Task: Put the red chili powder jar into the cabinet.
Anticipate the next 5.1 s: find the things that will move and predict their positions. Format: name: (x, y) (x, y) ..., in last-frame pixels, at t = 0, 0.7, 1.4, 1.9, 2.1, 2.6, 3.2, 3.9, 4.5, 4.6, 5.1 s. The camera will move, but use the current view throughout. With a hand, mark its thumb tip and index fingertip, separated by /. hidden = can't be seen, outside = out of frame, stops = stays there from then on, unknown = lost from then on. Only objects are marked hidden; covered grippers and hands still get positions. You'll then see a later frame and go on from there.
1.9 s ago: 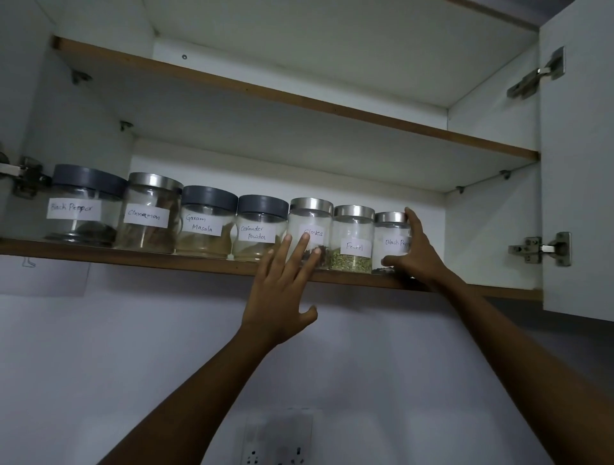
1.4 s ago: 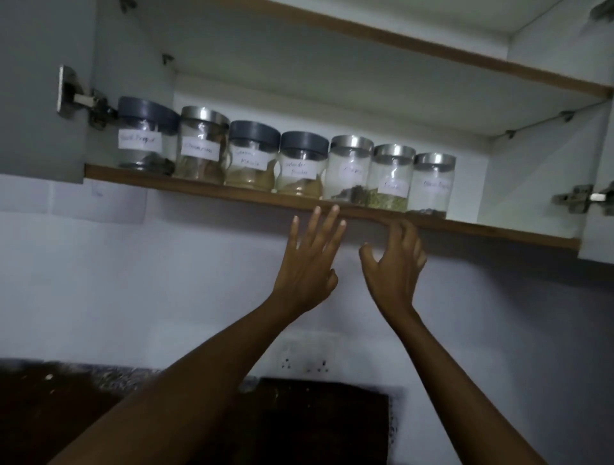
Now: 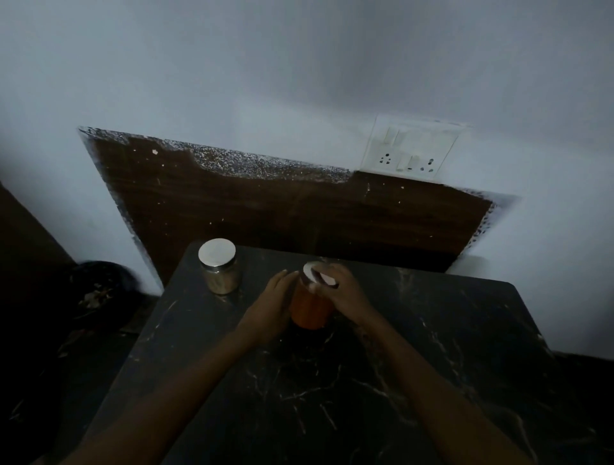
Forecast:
red chili powder jar: (313, 297) (358, 335) (362, 340) (372, 349) (378, 353) (385, 355) (392, 344) (553, 164) outside outside outside
left hand: (293, 306)/(296, 268) (388, 418)/(340, 312) (370, 374)/(340, 331) (377, 381)/(351, 350) (369, 377)/(361, 358) (382, 391)/(370, 359) (383, 378)/(384, 361) outside/(599, 164) unknown
right hand: (308, 285)/(311, 264) (379, 296)/(368, 282) (402, 344)/(411, 307) (402, 347)/(407, 315) (400, 335)/(414, 314) (413, 343)/(410, 316) (432, 343)/(425, 303) outside unknown

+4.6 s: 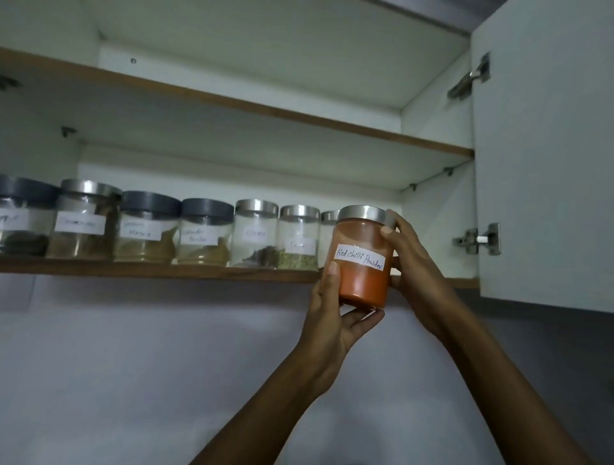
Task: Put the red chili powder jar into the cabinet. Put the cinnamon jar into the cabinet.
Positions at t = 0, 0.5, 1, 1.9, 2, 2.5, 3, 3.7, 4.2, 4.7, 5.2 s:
red chili powder jar: (362, 257) (386, 244) (381, 245) (376, 245) stops
left hand: (340, 269)/(345, 262) (347, 262)/(335, 231) (344, 297)/(337, 254) (329, 304)/(330, 259) (311, 309)/(319, 280) (84, 461)/outside outside outside outside outside outside
right hand: (383, 225)/(384, 207) (384, 232)/(407, 199) (377, 237)/(394, 213) (372, 252)/(382, 244) (358, 272)/(359, 269) (143, 464)/(135, 459) outside outside outside outside outside

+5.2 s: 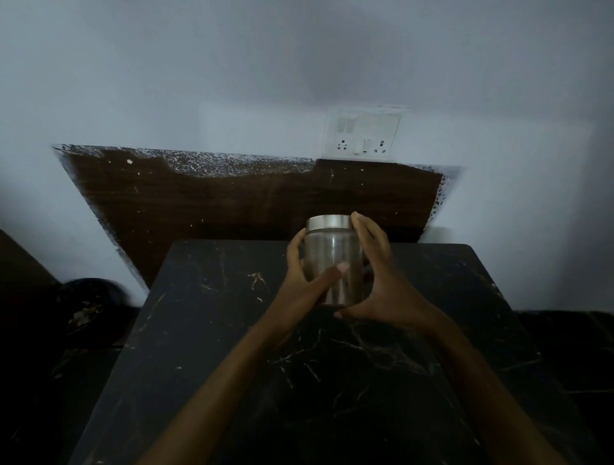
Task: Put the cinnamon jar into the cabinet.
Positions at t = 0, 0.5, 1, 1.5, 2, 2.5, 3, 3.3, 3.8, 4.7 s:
cinnamon jar with steel lid: (333, 261) (340, 266) (343, 270) (343, 269) (349, 267) (424, 225) outside outside outside outside
left hand: (343, 265)/(310, 224) (343, 254)/(333, 240) (341, 251)/(338, 244) (329, 242)/(339, 243) (324, 234)/(355, 242) (394, 186)/(417, 196) outside outside outside outside
right hand: (330, 314)/(352, 212) (345, 323)/(359, 213) (345, 325)/(360, 213) (344, 328)/(362, 213) (353, 324)/(370, 209) (417, 287)/(458, 160) outside outside outside outside

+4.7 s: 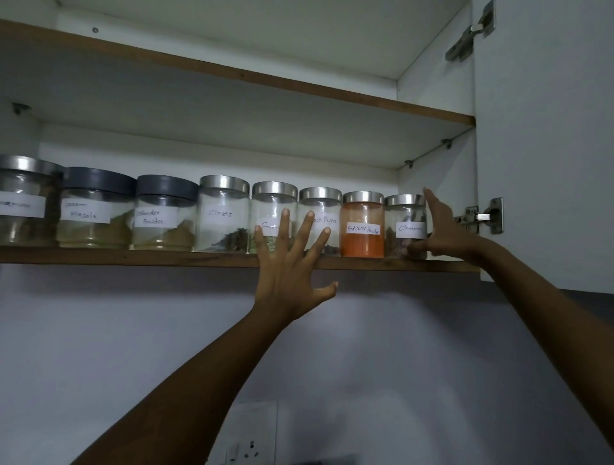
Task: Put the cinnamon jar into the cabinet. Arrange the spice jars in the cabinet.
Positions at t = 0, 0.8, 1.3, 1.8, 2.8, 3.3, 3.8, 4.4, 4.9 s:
cinnamon jar with steel lid: (405, 227) (389, 216) stops
black pepper jar with grey lid: outside outside outside outside outside outside outside (1, 221) outside
cinnamon jar with steel lid: (26, 201) (26, 201) (26, 201) (26, 201) (7, 207) (34, 214) (43, 217) (56, 220) (46, 218)
left hand: (338, 280)/(323, 224) (151, 261)/(168, 230) outside/(5, 223) outside outside outside/(8, 179) (12, 200)/(29, 185) (26, 212)/(47, 190) (32, 183)/(33, 155)
right hand: (405, 249)/(420, 189) (247, 220)/(252, 199) (45, 225)/(72, 202) outside (28, 186)/(20, 175) (36, 186)/(43, 179) (51, 194)/(61, 189) (62, 204)/(82, 191) (38, 196)/(58, 168)

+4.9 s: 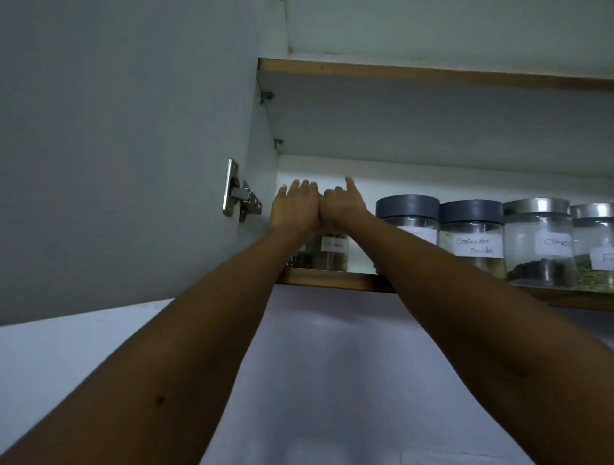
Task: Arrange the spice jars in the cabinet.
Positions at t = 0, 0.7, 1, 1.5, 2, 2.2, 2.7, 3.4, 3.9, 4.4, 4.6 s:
garam masala jar with grey lid: (408, 228) (408, 228) (418, 237) (409, 239) (395, 241) (386, 242) (373, 246) (367, 246) (371, 247) (415, 242) (415, 242)
coriander powder jar with grey lid: (471, 240) (471, 240) (474, 242) (475, 242) (457, 243) (441, 244) (416, 248) (408, 247) (409, 249) (465, 255) (465, 255)
left hand: (314, 209)/(311, 183) (420, 179)/(408, 180) (436, 209)/(420, 205) (412, 214)/(406, 214) (391, 205)/(392, 209) (383, 211)/(384, 213) (369, 223)/(369, 225) (362, 222)/(363, 221) (375, 225)/(366, 205) (446, 178)/(433, 179) (497, 177)/(480, 180)
right hand: (312, 220)/(319, 194) (430, 150)/(441, 155) (467, 198)/(480, 209) (478, 226)/(494, 206) (464, 230)/(452, 213) (450, 230)/(438, 217) (425, 234)/(414, 220) (418, 236)/(409, 224) (419, 236)/(409, 225) (449, 175)/(460, 178) (500, 169)/(504, 173)

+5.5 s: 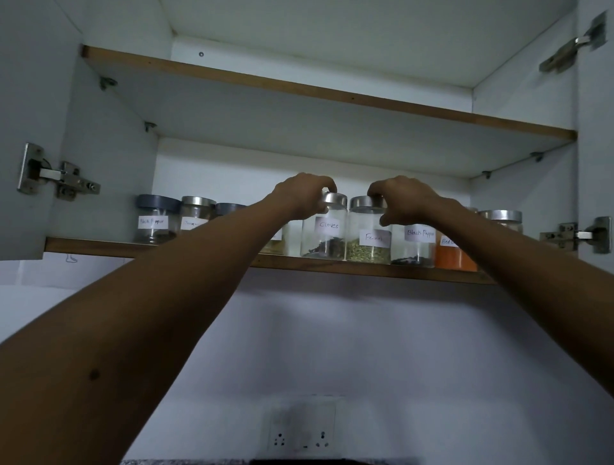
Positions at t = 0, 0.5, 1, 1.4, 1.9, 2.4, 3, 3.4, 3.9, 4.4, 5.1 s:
black pepper jar with steel lid: (413, 240) (413, 240) (413, 240) (413, 240) (413, 240) (413, 240) (413, 240) (413, 240) (417, 236) (412, 235) (395, 237)
red chili powder jar: (456, 245) (456, 245) (456, 245) (456, 245) (456, 245) (456, 245) (456, 245) (456, 245) (461, 239) (458, 240) (437, 240)
cloves jar with steel lid: (324, 227) (314, 228) (309, 231) (306, 232) (302, 235) (302, 236) (329, 237) (329, 237) (329, 237) hidden hidden
fennel jar with steel lid: (369, 230) (356, 231) (345, 233) (341, 232) (337, 233) (334, 233) (335, 241) stops
left hand: (328, 206)/(333, 189) (317, 210)/(321, 193) (301, 211)/(309, 200) (287, 215)/(305, 202) (288, 218)/(307, 203) (292, 225)/(308, 201) (322, 205)/(319, 200) (398, 195)/(392, 189) (427, 211)/(422, 199) (421, 199)/(417, 196) (394, 207)/(395, 203)
right hand: (381, 220)/(375, 201) (369, 214)/(363, 204) (356, 214)/(351, 209) (343, 221)/(341, 210) (339, 221)/(336, 213) (334, 225)/(334, 213) (326, 201)/(328, 199) (407, 187)/(405, 192) (461, 218)/(461, 205) (461, 217)/(458, 210) (440, 233)/(438, 209)

